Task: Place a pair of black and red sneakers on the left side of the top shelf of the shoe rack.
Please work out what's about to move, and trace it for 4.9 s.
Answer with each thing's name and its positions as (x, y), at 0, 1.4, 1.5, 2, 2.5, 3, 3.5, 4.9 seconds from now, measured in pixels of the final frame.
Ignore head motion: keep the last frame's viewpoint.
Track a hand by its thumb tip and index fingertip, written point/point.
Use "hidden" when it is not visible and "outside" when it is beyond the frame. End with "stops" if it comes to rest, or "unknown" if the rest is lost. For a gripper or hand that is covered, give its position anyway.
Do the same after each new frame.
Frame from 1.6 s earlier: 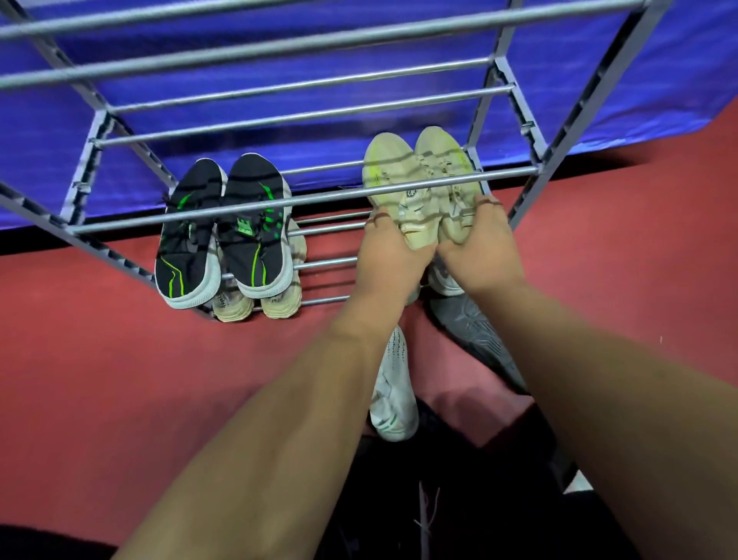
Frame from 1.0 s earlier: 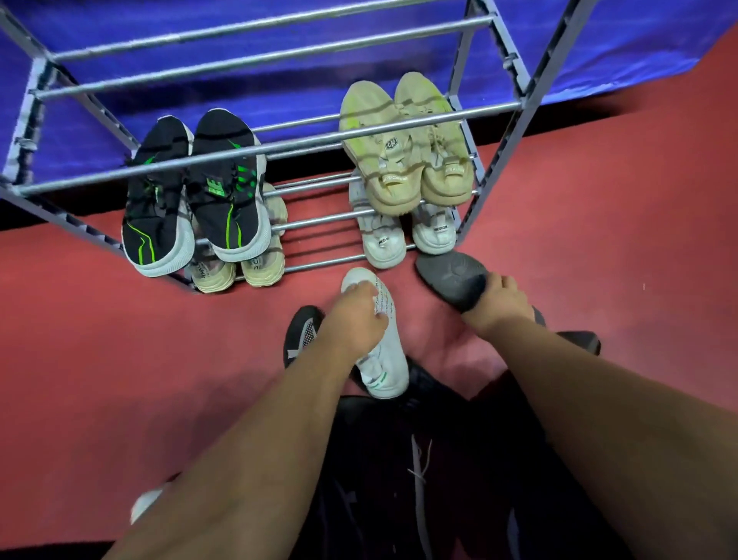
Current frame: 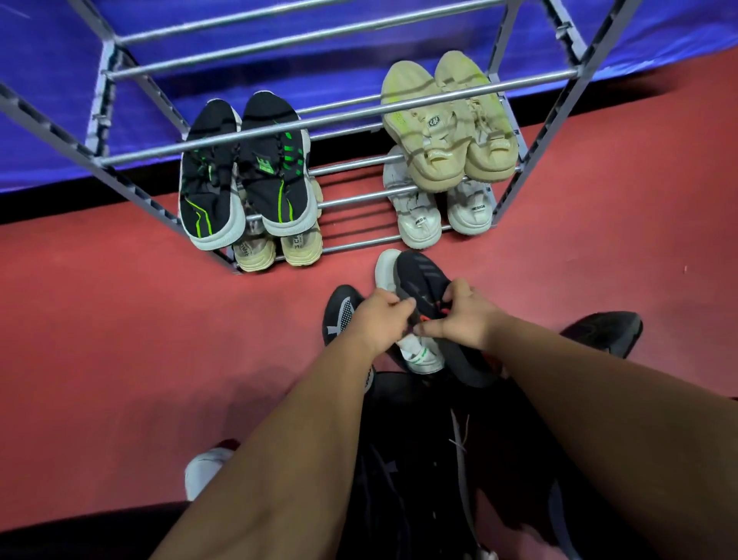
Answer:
black and red sneaker: (441, 312) (281, 356) stops
black and red sneaker: (600, 335) (600, 335) (600, 335) (600, 335) (600, 335) (600, 335) (524, 317) (377, 305)
black sneaker with orange marks: hidden (422, 358) (422, 358) (414, 353) (376, 328) (378, 329) (383, 317) hidden
white sneaker with green tag: (408, 323) (428, 291) (431, 296) stops
left hand: (410, 300)/(403, 304) (352, 350)/(349, 337) (338, 354)/(330, 339) (272, 370)/(265, 357) (250, 379)/(257, 372) (311, 335)/(314, 327) (406, 351)/(407, 337) (325, 397)/(245, 382)
right hand: (412, 331)/(443, 303) (453, 327)/(476, 300) (425, 352)/(449, 319) (434, 386)/(433, 327) (362, 344)/(393, 315) (430, 311)/(449, 294) (485, 347)/(559, 332) (364, 371)/(406, 321)

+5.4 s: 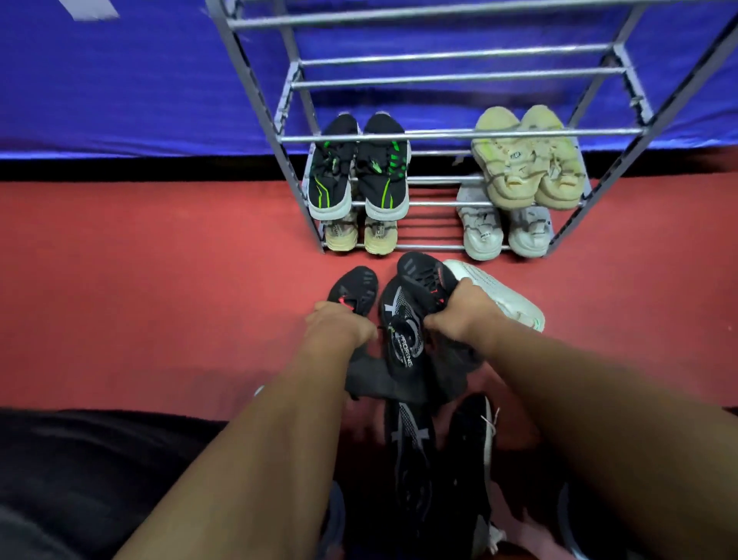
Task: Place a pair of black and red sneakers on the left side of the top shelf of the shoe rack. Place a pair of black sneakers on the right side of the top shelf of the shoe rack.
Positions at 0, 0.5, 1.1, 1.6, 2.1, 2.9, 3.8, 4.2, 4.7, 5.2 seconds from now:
black and red sneaker: (348, 303) (267, 211) (323, 85) (320, 90) (327, 92) (313, 113) stops
black and red sneaker: (436, 298) (449, 178) (440, 78) (409, 86) (392, 94) (382, 114) stops
black sneaker with orange marks: (398, 380) (398, 380) (398, 380) (398, 380) (398, 380) (398, 380) (420, 377) (392, 387) (382, 358) (381, 321)
left hand: (381, 338)/(333, 318) (295, 233)/(259, 233) (353, 108)/(300, 112) (347, 102)/(279, 95) (352, 105)/(283, 96) (341, 191)/(325, 202) (405, 394)/(407, 364) (381, 395)/(372, 402) (363, 344)/(375, 364) (366, 333)/(375, 339)
right hand: (422, 324)/(450, 302) (465, 204)/(503, 197) (423, 85)/(450, 105) (389, 91)/(415, 102) (364, 108)/(415, 96) (428, 189)/(437, 201) (452, 360)/(461, 341) (445, 354)/(460, 340) (442, 314)/(450, 341) (453, 338)/(464, 336)

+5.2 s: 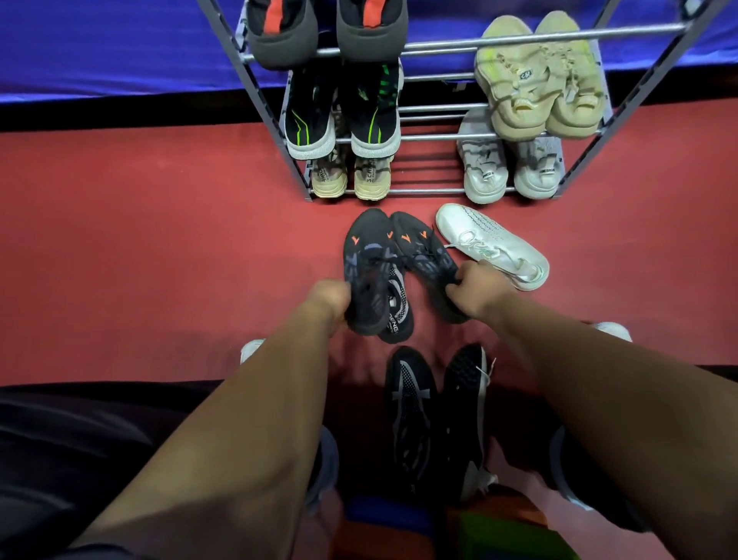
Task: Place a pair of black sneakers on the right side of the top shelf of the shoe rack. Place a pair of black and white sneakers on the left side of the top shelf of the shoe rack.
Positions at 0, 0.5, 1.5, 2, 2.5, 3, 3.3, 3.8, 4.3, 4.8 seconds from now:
black sneaker with orange marks: (429, 261) (426, 260) (555, 77) outside outside outside outside outside stops
black sneaker with orange marks: (369, 270) (362, 265) (377, 70) outside outside outside outside outside stops
left hand: (356, 285)/(366, 290) (389, 304)/(369, 305) (433, 87)/(374, 106) outside outside (612, 35)/outside (630, 5)/outside (516, 78)/(489, 79) (405, 325)/(387, 319) (406, 367)/(392, 368)
right hand: (449, 288)/(461, 285) (431, 314)/(465, 280) (575, 54)/(657, 53) outside outside outside outside (616, 6)/(609, 18) (455, 311)/(455, 305) (465, 350)/(462, 348)

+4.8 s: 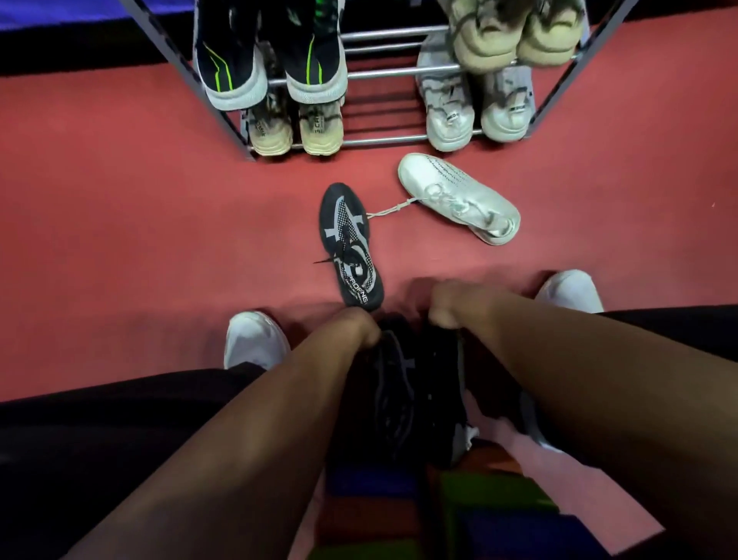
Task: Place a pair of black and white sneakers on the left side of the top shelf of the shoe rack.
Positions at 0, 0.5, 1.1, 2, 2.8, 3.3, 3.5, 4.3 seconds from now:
black and white patterned sneaker: (351, 245) (351, 245) (351, 245) (348, 248) (343, 223) (307, 213) (249, 148) hidden
black and white patterned sneaker: (394, 381) (402, 322) (362, 275) (384, 229) (402, 219) (403, 171) (390, 94) hidden
white sneaker with green tag: (447, 387) (433, 270) (415, 276) (445, 234) stops
left hand: (378, 339)/(365, 340) (380, 277)/(376, 277) (326, 240)/(328, 248) (334, 236)/(341, 247) (373, 274)/(311, 246) (348, 249)/(316, 234) (305, 176)/(273, 182) unknown
right hand: (438, 316)/(435, 313) (437, 190)/(447, 202) (400, 292)/(410, 270) (398, 275)/(422, 235) (415, 266)/(443, 213) (420, 208)/(434, 189) (375, 131)/(421, 83) unknown

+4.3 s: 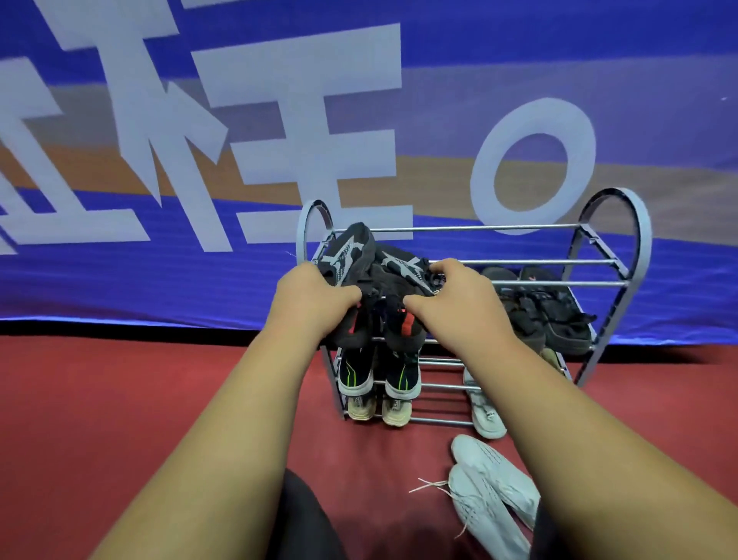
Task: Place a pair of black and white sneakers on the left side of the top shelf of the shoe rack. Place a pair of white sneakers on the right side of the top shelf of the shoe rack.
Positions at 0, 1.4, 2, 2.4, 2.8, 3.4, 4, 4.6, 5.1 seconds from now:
black and white patterned sneaker: (346, 266) (351, 242) (351, 246) (348, 252) stops
black and white patterned sneaker: (404, 275) (399, 243) (396, 248) stops
white sneaker with green tag: (498, 475) (498, 475) (498, 475) (498, 475) (498, 475) (497, 480) (500, 508) (504, 508) (493, 477)
white sneaker with green tag: (487, 514) (487, 514) (487, 514) (487, 514) (487, 514) (492, 525) (466, 534) (448, 525) (441, 487)
left hand: (354, 292)/(338, 293) (371, 262)/(346, 247) (361, 277)/(337, 260) (389, 345)/(371, 347) (436, 467)/(417, 476) (492, 554)/outside outside/(435, 530) outside/(406, 523) (434, 525)/(421, 495)
right hand: (407, 298)/(428, 267) (377, 267)/(402, 247) (392, 283)/(402, 261) (448, 319)/(447, 318) (492, 451)/(502, 456) (536, 531)/(534, 508) outside outside/(535, 536) (489, 485)/(519, 471)

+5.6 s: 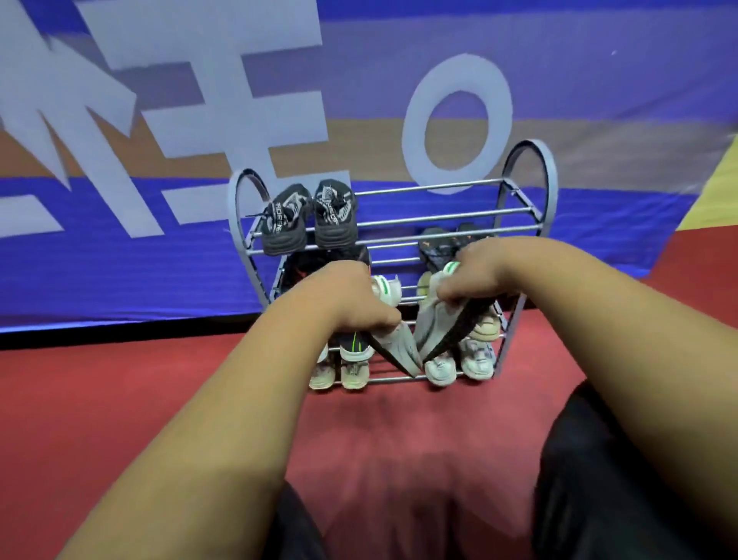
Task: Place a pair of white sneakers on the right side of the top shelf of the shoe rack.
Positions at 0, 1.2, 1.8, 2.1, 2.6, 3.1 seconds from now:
white sneaker with green tag: (445, 312) (494, 162) (494, 177) (492, 182) (496, 184) (497, 187)
white sneaker with green tag: (392, 327) (452, 151) (464, 173) (468, 174) (473, 180) (475, 177)
left hand: (393, 320)/(362, 314) (433, 177)/(400, 183) (467, 213)/(437, 209) (469, 217)/(442, 209) (478, 224)/(448, 205) (460, 226)/(451, 208)
right hand: (439, 298)/(468, 293) (493, 176)/(508, 177) (491, 195)/(512, 188) (498, 209)/(509, 203) (503, 204)/(508, 209) (499, 204)/(510, 195)

